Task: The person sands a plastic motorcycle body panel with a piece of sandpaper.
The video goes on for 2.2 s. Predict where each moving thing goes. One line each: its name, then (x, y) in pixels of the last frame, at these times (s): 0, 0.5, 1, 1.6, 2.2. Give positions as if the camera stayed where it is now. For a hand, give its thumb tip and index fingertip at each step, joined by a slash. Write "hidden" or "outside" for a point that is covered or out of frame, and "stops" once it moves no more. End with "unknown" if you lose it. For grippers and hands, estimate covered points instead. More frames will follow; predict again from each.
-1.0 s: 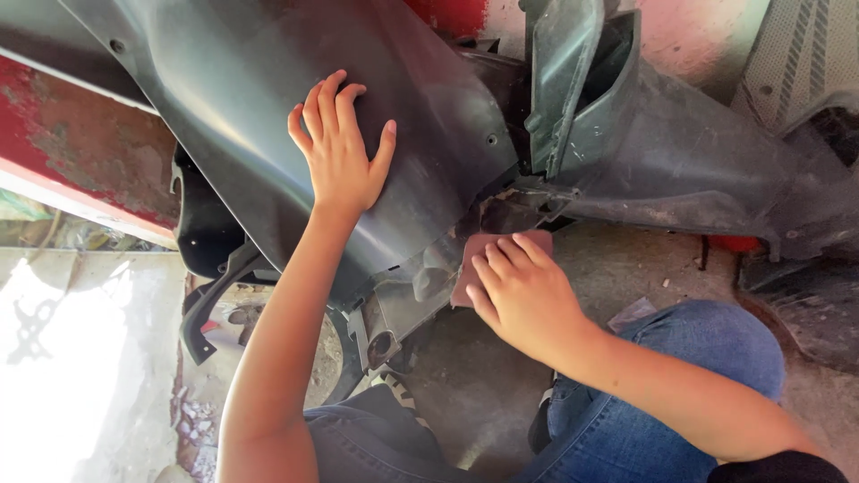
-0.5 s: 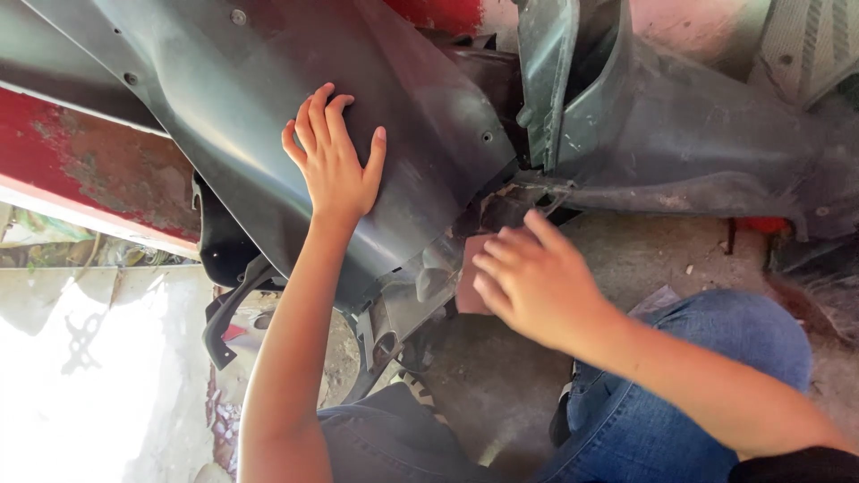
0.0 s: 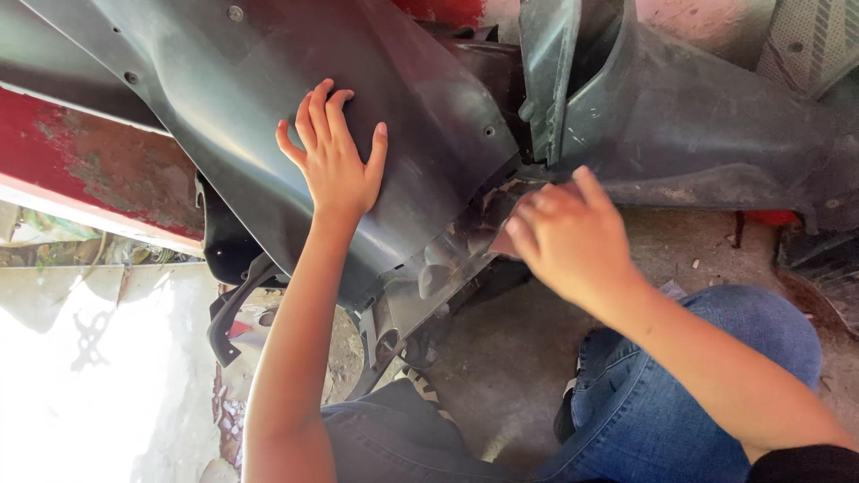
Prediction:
reddish-brown sandpaper: (526, 228) (493, 248) (456, 283) (441, 286) hidden
right hand: (503, 235)/(520, 226) (488, 246)/(503, 231) (452, 302)/(463, 262) (434, 325)/(433, 281) (490, 238)/(509, 231)

